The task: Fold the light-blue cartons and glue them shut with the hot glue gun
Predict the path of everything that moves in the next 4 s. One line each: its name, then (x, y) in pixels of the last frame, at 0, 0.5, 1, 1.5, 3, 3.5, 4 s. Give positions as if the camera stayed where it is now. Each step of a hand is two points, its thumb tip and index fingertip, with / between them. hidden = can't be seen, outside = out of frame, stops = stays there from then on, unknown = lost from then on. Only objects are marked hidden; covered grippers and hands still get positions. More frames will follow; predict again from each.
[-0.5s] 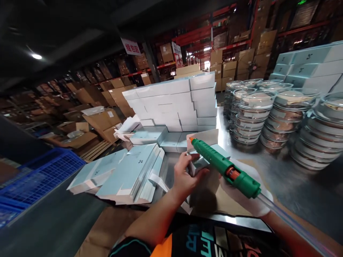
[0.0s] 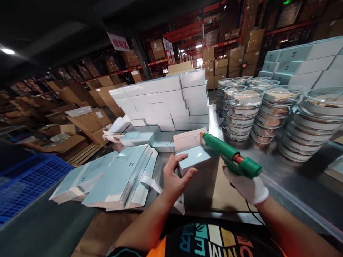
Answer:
green hot glue gun: hidden (234, 172) (237, 187) stops
light-blue carton: (197, 171) (201, 176) (206, 174) (203, 173) hidden (212, 182) (199, 179)
round lidded glass container: (248, 97) (248, 97) (248, 97) (248, 97) (247, 85) (216, 157) (197, 169)
left hand: (195, 167)/(187, 156) (187, 160)/(185, 152) (197, 170)/(189, 155) (196, 173)/(197, 164) unknown

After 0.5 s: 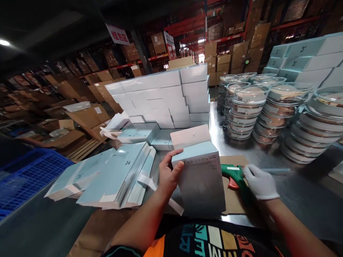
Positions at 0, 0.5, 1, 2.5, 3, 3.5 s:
green hot glue gun: (234, 173) (238, 193) stops
light-blue carton: (199, 178) (205, 177) (201, 176) hidden (211, 183) (197, 181)
round lidded glass container: (250, 96) (250, 96) (250, 96) (251, 81) (216, 160) (195, 171)
left hand: (184, 161)/(183, 152) (195, 172)/(187, 156) (194, 175)/(195, 166) unknown
right hand: (238, 161)/(237, 169) (214, 174)/(212, 157) (218, 175)/(208, 167) (261, 83)/(260, 86) (218, 150)/(215, 154) (209, 194)/(208, 162)

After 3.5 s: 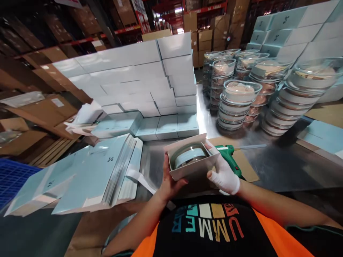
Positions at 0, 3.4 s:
right hand: (205, 176)/(201, 146) (228, 145)/(225, 141)

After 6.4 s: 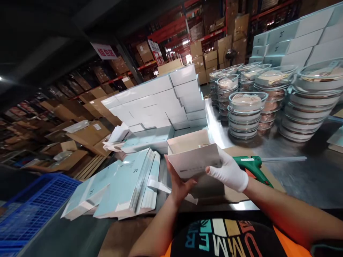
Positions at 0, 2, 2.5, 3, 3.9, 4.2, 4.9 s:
green hot glue gun: (250, 163) hidden (251, 149) (254, 183) stops
light-blue carton: (196, 166) (201, 178) (200, 176) (211, 173) (203, 173) (199, 174) (204, 175)
left hand: (195, 179)/(171, 156) (204, 171)/(195, 158) (192, 170)/(185, 156) (199, 171)/(196, 157) (201, 187)/(201, 164) (199, 182)/(202, 164) (201, 183)/(198, 167)

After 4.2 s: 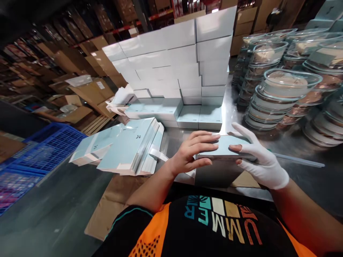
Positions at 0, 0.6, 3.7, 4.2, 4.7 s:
green hot glue gun: (273, 180) (273, 180) (251, 159) (283, 149) (285, 170)
left hand: (213, 166)/(221, 148) (214, 167)/(213, 149) (221, 155)/(213, 143) (212, 150)/(205, 140) (213, 154)/(208, 143)
right hand: (234, 159)/(229, 145) (228, 164)/(228, 121) (239, 165)/(242, 170) (271, 150)/(260, 158) (241, 143)/(236, 131)

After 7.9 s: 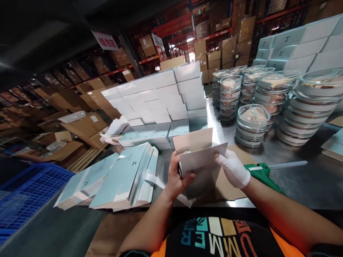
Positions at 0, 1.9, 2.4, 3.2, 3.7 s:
green hot glue gun: (258, 171) (246, 151) (246, 163) (247, 184) hidden
light-blue carton: (199, 161) (196, 164) (198, 160) (209, 169) (203, 168)
left hand: (193, 174)/(184, 154) (190, 159)/(181, 151) (196, 163)/(186, 153) (201, 167)/(195, 157) (196, 172)/(185, 158)
right hand: (208, 153)/(206, 151) (235, 158)/(233, 153) unknown

